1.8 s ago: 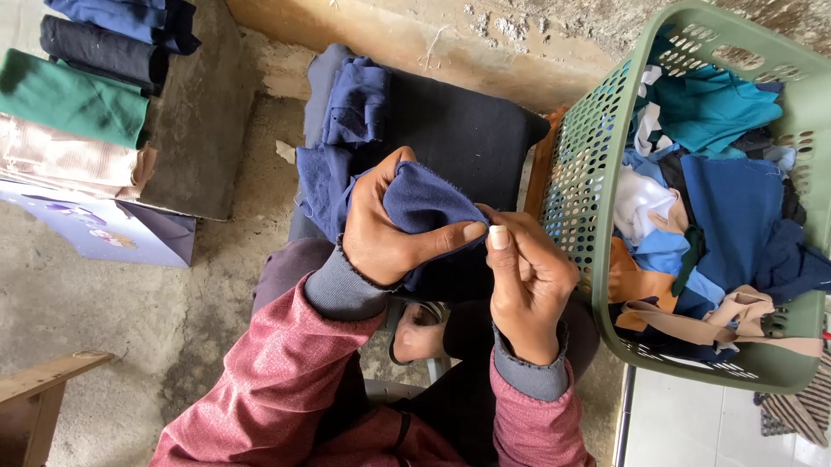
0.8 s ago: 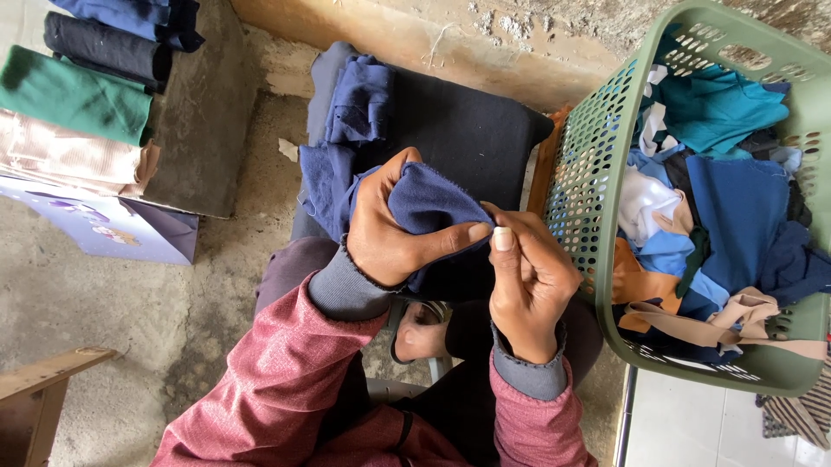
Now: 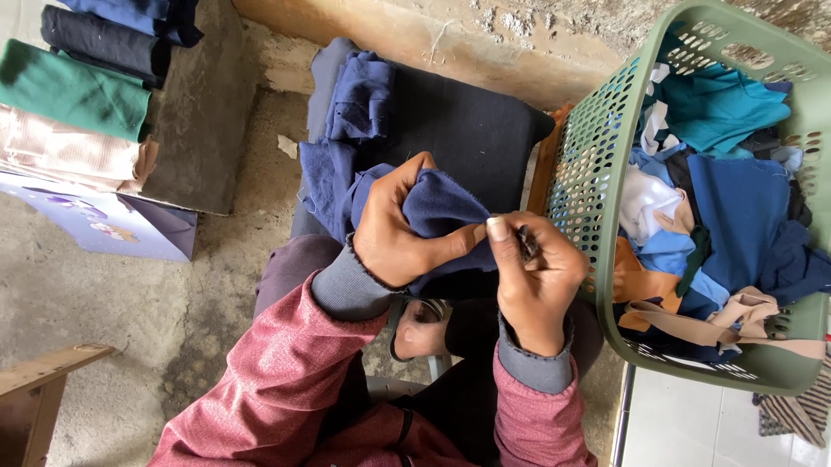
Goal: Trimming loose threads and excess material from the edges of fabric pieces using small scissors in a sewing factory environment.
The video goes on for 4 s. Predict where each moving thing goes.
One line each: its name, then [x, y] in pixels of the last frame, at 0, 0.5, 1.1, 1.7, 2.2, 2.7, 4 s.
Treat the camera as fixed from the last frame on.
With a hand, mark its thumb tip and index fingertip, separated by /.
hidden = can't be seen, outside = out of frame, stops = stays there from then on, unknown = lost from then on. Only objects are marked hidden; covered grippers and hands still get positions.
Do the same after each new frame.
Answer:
navy blue fabric piece: [441, 214] [437, 211] [435, 208] [485, 252] [513, 240] [462, 248] [501, 192]
small black thread snips: [527, 243] [555, 236] [551, 249] [601, 236] [686, 247] [585, 244] [759, 190]
left hand: [483, 229]/[443, 211] [482, 229]/[434, 214] [483, 213]/[438, 208] [461, 236]/[454, 232] [409, 181]/[425, 190] [498, 195]/[526, 199] [416, 107]/[408, 150]
right hand: [496, 226]/[493, 228] [524, 210]/[511, 231] [497, 249]/[498, 216] [553, 212]/[550, 233] [621, 217]/[621, 248] [527, 250]/[536, 186] [685, 174]/[690, 188]

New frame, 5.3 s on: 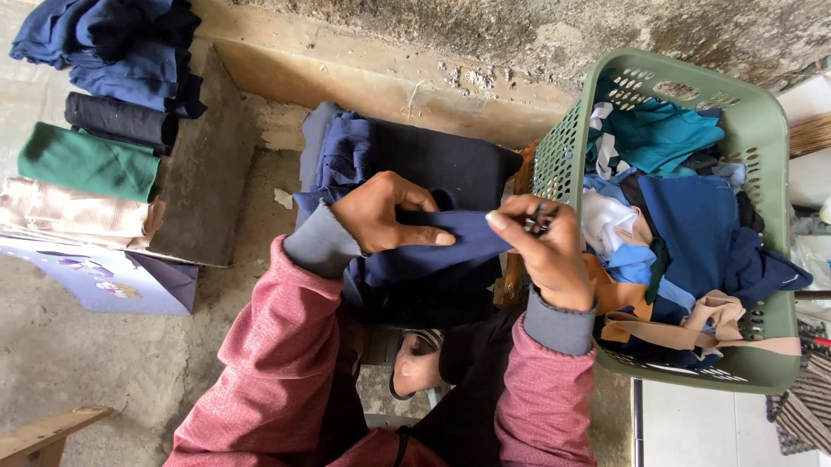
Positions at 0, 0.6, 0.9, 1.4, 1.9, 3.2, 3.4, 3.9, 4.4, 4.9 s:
navy blue fabric piece: [435, 253] [452, 241] [432, 226] [452, 254] [457, 247] [436, 242] stops
small black thread snips: [538, 221] [627, 215] [606, 219] [555, 243] [555, 245] [481, 226] stops
left hand: [448, 238]/[443, 229] [407, 229]/[398, 220] [380, 158]/[376, 173] [484, 260]/[477, 235] [461, 217]/[444, 219] [470, 235]/[440, 225] [469, 236]/[442, 226] [469, 237]/[443, 227] stops
right hand: [493, 217]/[496, 220] [585, 206]/[584, 210] [559, 210]/[553, 215] [514, 222]/[510, 224] [509, 229]/[505, 234] [487, 232]/[477, 218] stops

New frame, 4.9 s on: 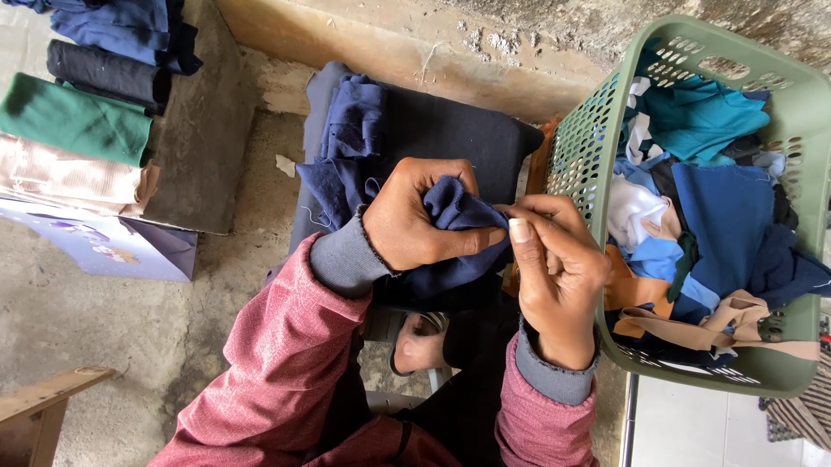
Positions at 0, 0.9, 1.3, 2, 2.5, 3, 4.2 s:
small black thread snips: [508, 215] [501, 218] [502, 218] [499, 218] [531, 217] [549, 225] [614, 235]
left hand: [500, 233]/[468, 223] [498, 240]/[469, 227] [501, 244]/[474, 229] [500, 243]/[475, 229] [498, 233]/[469, 220] [497, 208]/[462, 197] [432, 129]/[446, 129]
right hand: [517, 221]/[503, 207] [508, 223]/[498, 212] [509, 222]/[498, 213] [505, 222]/[495, 212] [543, 213]/[517, 200] [500, 223]/[501, 226] [568, 231]/[562, 236]

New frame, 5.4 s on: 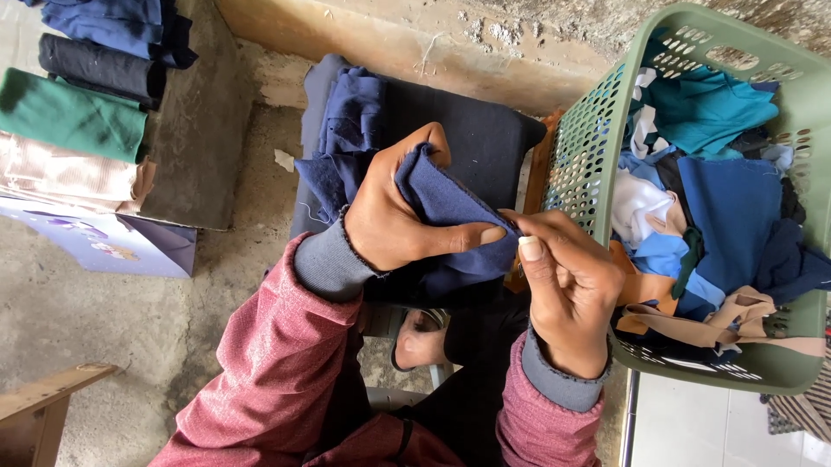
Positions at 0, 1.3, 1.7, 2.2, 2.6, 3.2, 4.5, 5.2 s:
left hand: [498, 233]/[424, 182] [507, 240]/[435, 192] [508, 242]/[440, 195] [505, 241]/[444, 198] [506, 242]/[448, 200] [507, 242]/[445, 201] [509, 240]/[451, 203] [509, 242]/[457, 204]
right hand: [526, 239]/[510, 214] [523, 230]/[508, 218] [518, 233]/[506, 217] [518, 234]/[505, 214] [521, 228]/[506, 211] [518, 227]/[506, 211] stops

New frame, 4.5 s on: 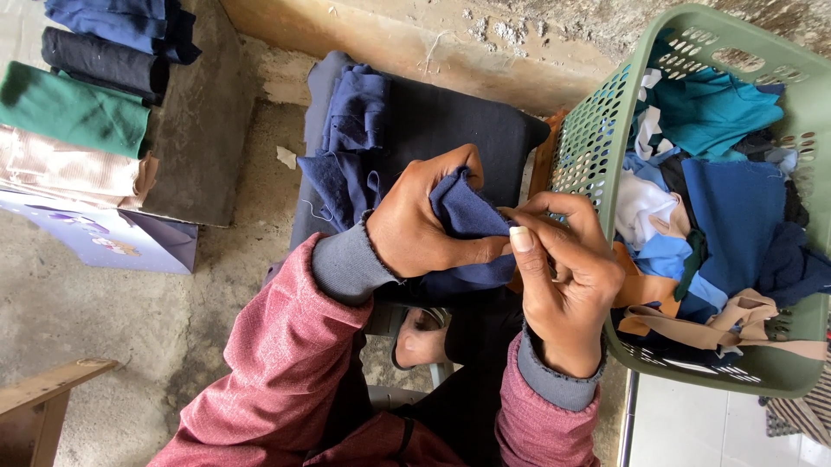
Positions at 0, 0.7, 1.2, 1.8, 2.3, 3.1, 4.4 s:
navy blue fabric piece: [470, 226] [473, 227] [474, 229] [477, 230] [477, 231] [480, 230] [468, 244]
small black thread snips: [512, 223] [510, 222] [509, 221] [511, 221] [508, 220] [552, 222] [584, 255]
left hand: [515, 241]/[457, 203] [515, 243]/[463, 205] [509, 246]/[463, 206] [512, 247]/[469, 211] [510, 254]/[473, 215] [523, 259]/[467, 206] [489, 202]/[455, 210]
right hand: [521, 228]/[507, 212] [519, 228]/[509, 209] [518, 226]/[507, 211] [522, 225]/[508, 209] [519, 227]/[504, 206] [579, 208]/[544, 186] [534, 241]/[538, 254]

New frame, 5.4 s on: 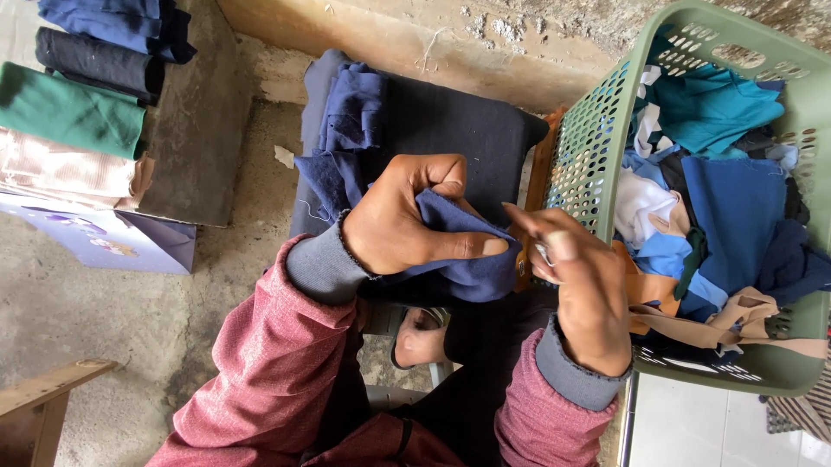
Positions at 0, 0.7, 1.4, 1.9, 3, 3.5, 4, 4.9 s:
small black thread snips: [543, 250] [519, 239] [517, 239] [518, 240] [539, 260] [535, 258] [532, 257] [522, 250]
left hand: [503, 244]/[421, 198] [506, 249]/[425, 212] [508, 248]/[430, 211] stops
right hand: [560, 238]/[511, 216] [522, 239]/[509, 221] [521, 239]/[509, 225] [523, 241]/[514, 226] [514, 237]/[505, 226] stops

